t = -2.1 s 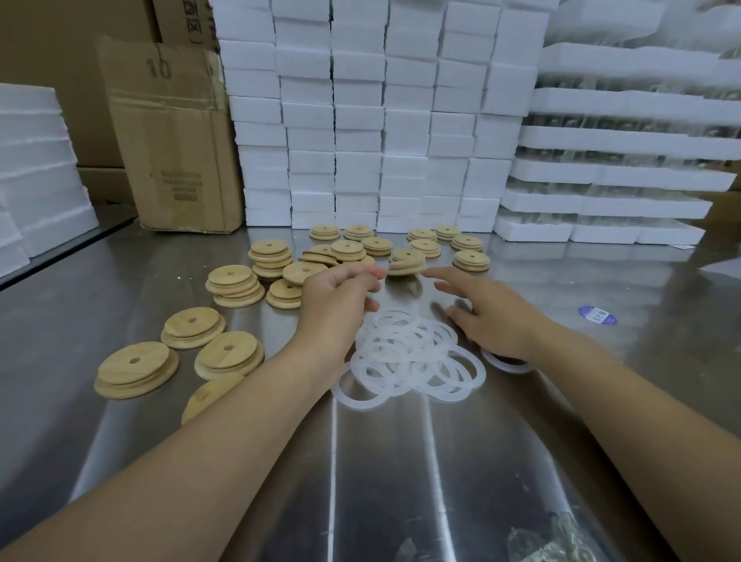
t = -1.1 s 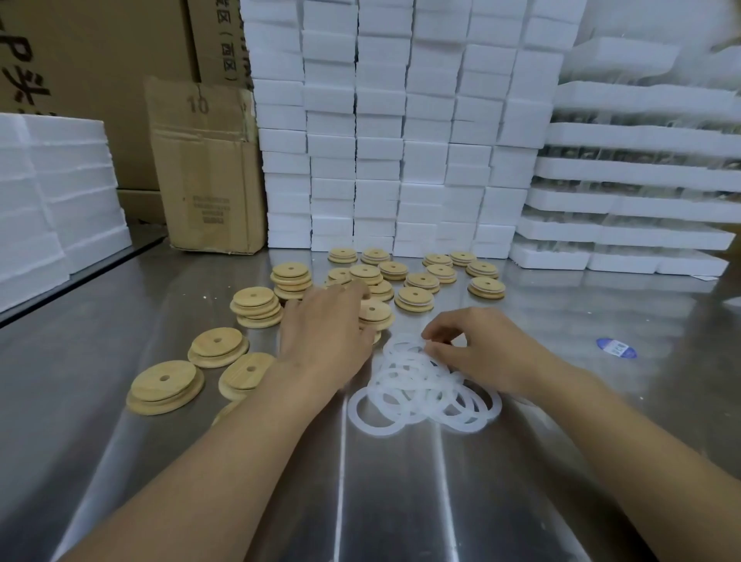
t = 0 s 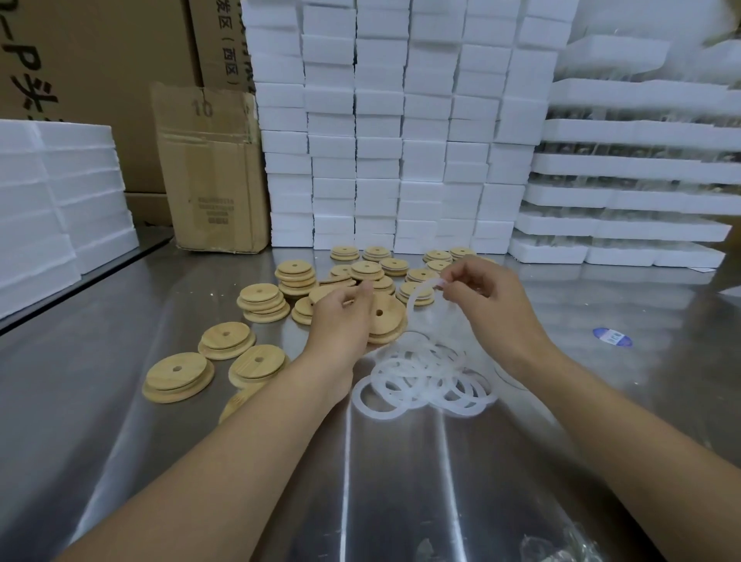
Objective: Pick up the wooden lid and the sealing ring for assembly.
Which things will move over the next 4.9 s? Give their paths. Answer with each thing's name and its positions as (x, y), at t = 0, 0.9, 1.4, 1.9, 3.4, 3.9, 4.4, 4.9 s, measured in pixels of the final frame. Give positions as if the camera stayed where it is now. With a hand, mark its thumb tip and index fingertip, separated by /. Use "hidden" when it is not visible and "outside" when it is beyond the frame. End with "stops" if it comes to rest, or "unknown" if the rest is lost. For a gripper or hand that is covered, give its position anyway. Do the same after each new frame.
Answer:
round wooden lid: (381, 316) (408, 324) (407, 322) (406, 323) (426, 288) (425, 300) (415, 310) (412, 306)
translucent white sealing ring: (431, 304) (407, 321) (407, 322) (406, 323) (427, 288) (424, 300) (414, 310) (411, 307)
left hand: (365, 280)/(375, 299) (398, 315)/(424, 286) (391, 313)/(408, 285) (390, 314)/(406, 286) (402, 299)/(407, 313) (392, 308)/(400, 317) (393, 291)/(394, 294) (378, 292)/(381, 291)
right hand: (442, 283)/(441, 292) (421, 301)/(422, 303) (425, 302)/(426, 308) (428, 313)/(431, 320) (414, 298)/(416, 290) (413, 313)/(409, 299) (406, 325)/(401, 308) (407, 322)/(400, 306)

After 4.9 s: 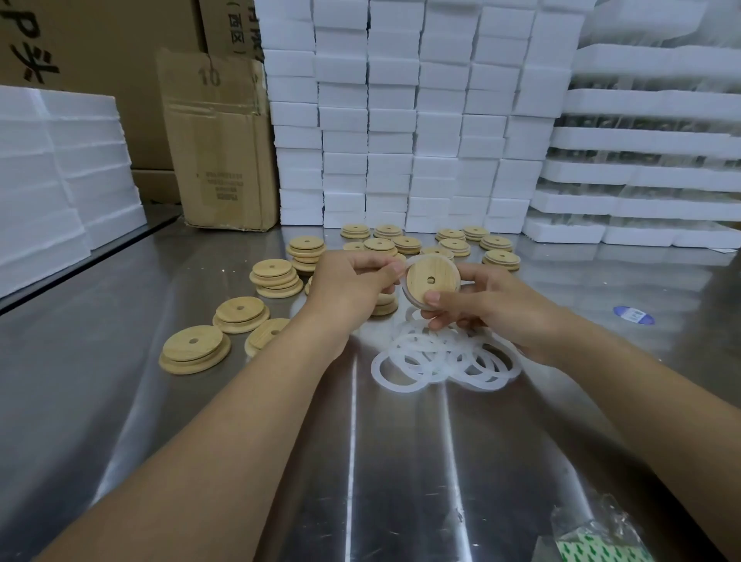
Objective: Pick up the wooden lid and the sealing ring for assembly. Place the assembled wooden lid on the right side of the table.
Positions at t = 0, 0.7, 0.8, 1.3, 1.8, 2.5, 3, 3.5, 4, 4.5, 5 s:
round wooden lid: (431, 280) (437, 292) (437, 292) (442, 269) (447, 260) (498, 292) (474, 254) stops
translucent white sealing ring: (430, 282) (436, 292) (434, 291) (439, 271) (443, 263) (497, 295) (475, 258) stops
round wooden lid: (382, 304) (382, 304) (382, 304) (382, 304) (382, 304) (382, 304) (382, 304) (384, 306) (378, 276) (396, 272) (420, 270)
translucent white sealing ring: hidden hidden hidden hidden hidden (477, 319) (477, 319) (478, 323) (461, 284) (456, 277) (432, 286)
left hand: (396, 266)/(399, 265) (404, 273)/(413, 271) (403, 271)/(416, 269) (408, 249)/(403, 243) (413, 253)/(416, 254) (391, 263)/(395, 263) (388, 272)/(405, 267) (398, 309)/(387, 280) (389, 253)/(368, 240) (382, 251)/(398, 262) (434, 275)/(433, 262)
right hand: (426, 296)/(418, 281) (425, 311)/(418, 295) (425, 310)/(418, 294) (430, 289)/(421, 267) (436, 276)/(431, 261) (506, 281)/(506, 280) (493, 297)/(477, 270) (477, 306)/(474, 311) (468, 273)/(457, 265) (468, 254)/(457, 256) (443, 264)/(436, 261)

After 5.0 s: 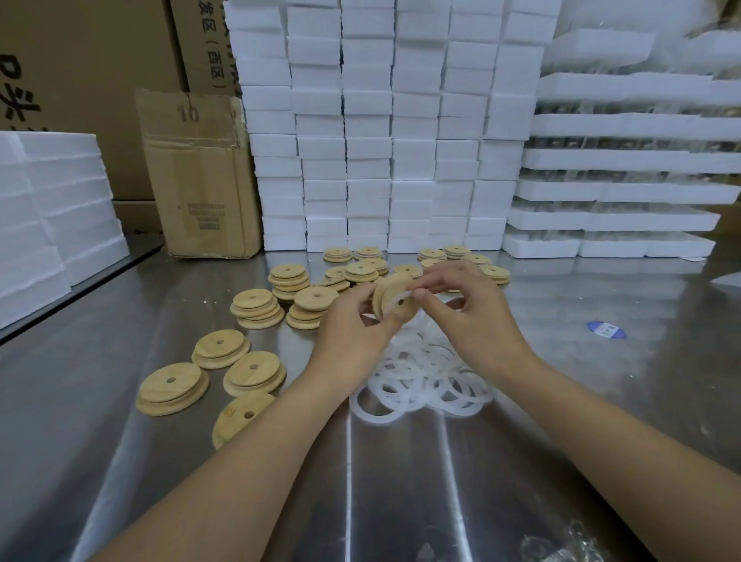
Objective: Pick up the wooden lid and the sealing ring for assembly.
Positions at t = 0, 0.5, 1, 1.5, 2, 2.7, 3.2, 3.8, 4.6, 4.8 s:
round wooden lid: (395, 298) (402, 321) (403, 323) (403, 323) (396, 321) (394, 302) (386, 303) (410, 295) (392, 290) (388, 304)
translucent white sealing ring: (408, 313) (402, 319) (403, 322) (403, 322) (397, 320) (394, 299) (387, 302) (410, 293) (393, 291) (388, 304)
left hand: (408, 302)/(407, 289) (398, 311)/(409, 303) (387, 302)/(400, 287) (389, 302)/(405, 300) (374, 300)/(392, 296) (369, 293)/(384, 289) (363, 302)/(371, 292) (390, 291)/(381, 276) (397, 296)/(390, 287) (404, 294)/(399, 287)
right hand: (417, 291)/(410, 288) (417, 296)/(414, 298) (418, 302)/(416, 305) (424, 321)/(425, 329) (418, 333)/(423, 337) (418, 298)/(423, 310) (410, 308)/(414, 317) (433, 290)/(434, 314) (408, 299)/(410, 317) (411, 300)/(410, 316)

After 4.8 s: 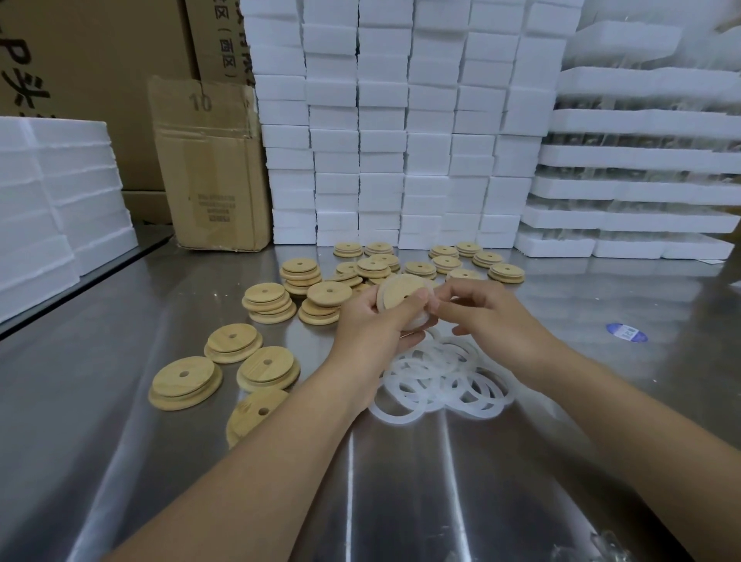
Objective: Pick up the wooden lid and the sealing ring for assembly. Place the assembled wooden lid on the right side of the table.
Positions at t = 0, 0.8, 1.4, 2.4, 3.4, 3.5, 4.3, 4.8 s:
round wooden lid: (405, 301) (397, 296) (400, 305) (462, 295) stops
translucent white sealing ring: (405, 301) (398, 296) (399, 304) (462, 297) stops
translucent white sealing ring: hidden hidden hidden (538, 371) (538, 371) (538, 371) (538, 371) (508, 332)
left hand: (422, 291)/(416, 284) (399, 279)/(395, 273) (397, 292)/(406, 281) (388, 281)/(392, 270) (380, 295)/(397, 286) (362, 304)/(387, 285) (358, 308)/(351, 323) (370, 289)/(367, 308)
right hand: (430, 298)/(427, 314) (426, 296)/(425, 305) (404, 317)/(417, 321) (481, 280)/(475, 296) (499, 323)/(465, 291) (498, 322)/(463, 295) (520, 343)/(517, 349) (505, 316)/(503, 313)

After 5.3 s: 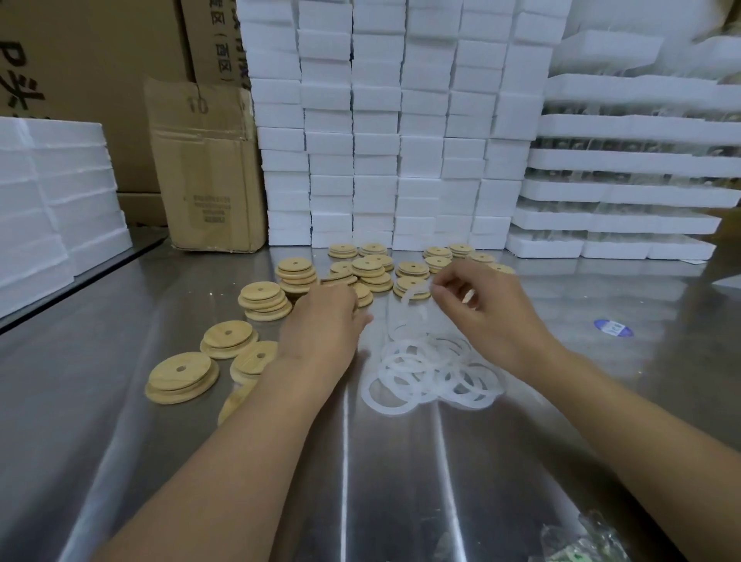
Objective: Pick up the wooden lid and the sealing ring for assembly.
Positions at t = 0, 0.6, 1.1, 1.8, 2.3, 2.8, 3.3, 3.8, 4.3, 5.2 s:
translucent white sealing ring: (424, 311) (410, 311) (408, 314) (402, 317) (405, 319) (405, 318) (403, 319) (410, 321) stops
left hand: (367, 309)/(350, 323) (398, 268)/(404, 271) (406, 291)/(422, 284) (400, 294)/(403, 296) (397, 296)/(397, 298) (391, 296)/(391, 299) (394, 299)/(393, 301) (403, 299)/(399, 302) (393, 305)/(389, 307) (403, 302)/(401, 302)
right hand: (435, 288)/(434, 296) (418, 288)/(423, 302) (415, 294)/(424, 302) (418, 300)/(422, 308) (423, 301)/(425, 309) stops

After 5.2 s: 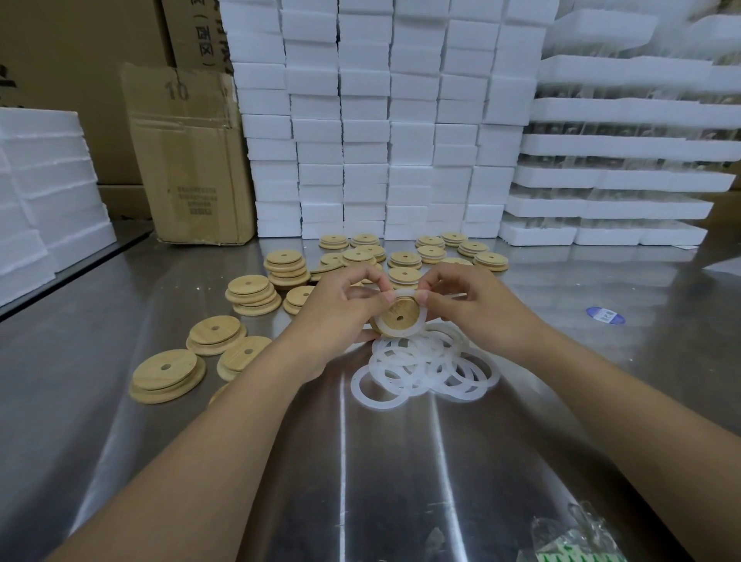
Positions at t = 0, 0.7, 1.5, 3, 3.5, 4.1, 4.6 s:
round wooden lid: (399, 314) (398, 314) (396, 312) (410, 310) (413, 308) (413, 306) (413, 295)
translucent white sealing ring: (401, 313) (399, 314) (397, 312) (410, 310) (412, 308) (413, 306) (413, 295)
left hand: (393, 294)/(391, 295) (389, 295)/(392, 296) (389, 296)/(389, 292) (392, 305)/(387, 302) (389, 316)/(386, 314) (389, 307)/(388, 314) (385, 298)/(389, 305)
right hand: (418, 295)/(421, 301) (417, 298)/(421, 304) (418, 305)/(423, 311) (413, 311)/(413, 295) (415, 307)/(418, 294) (416, 303)/(423, 291) (417, 292)/(422, 279)

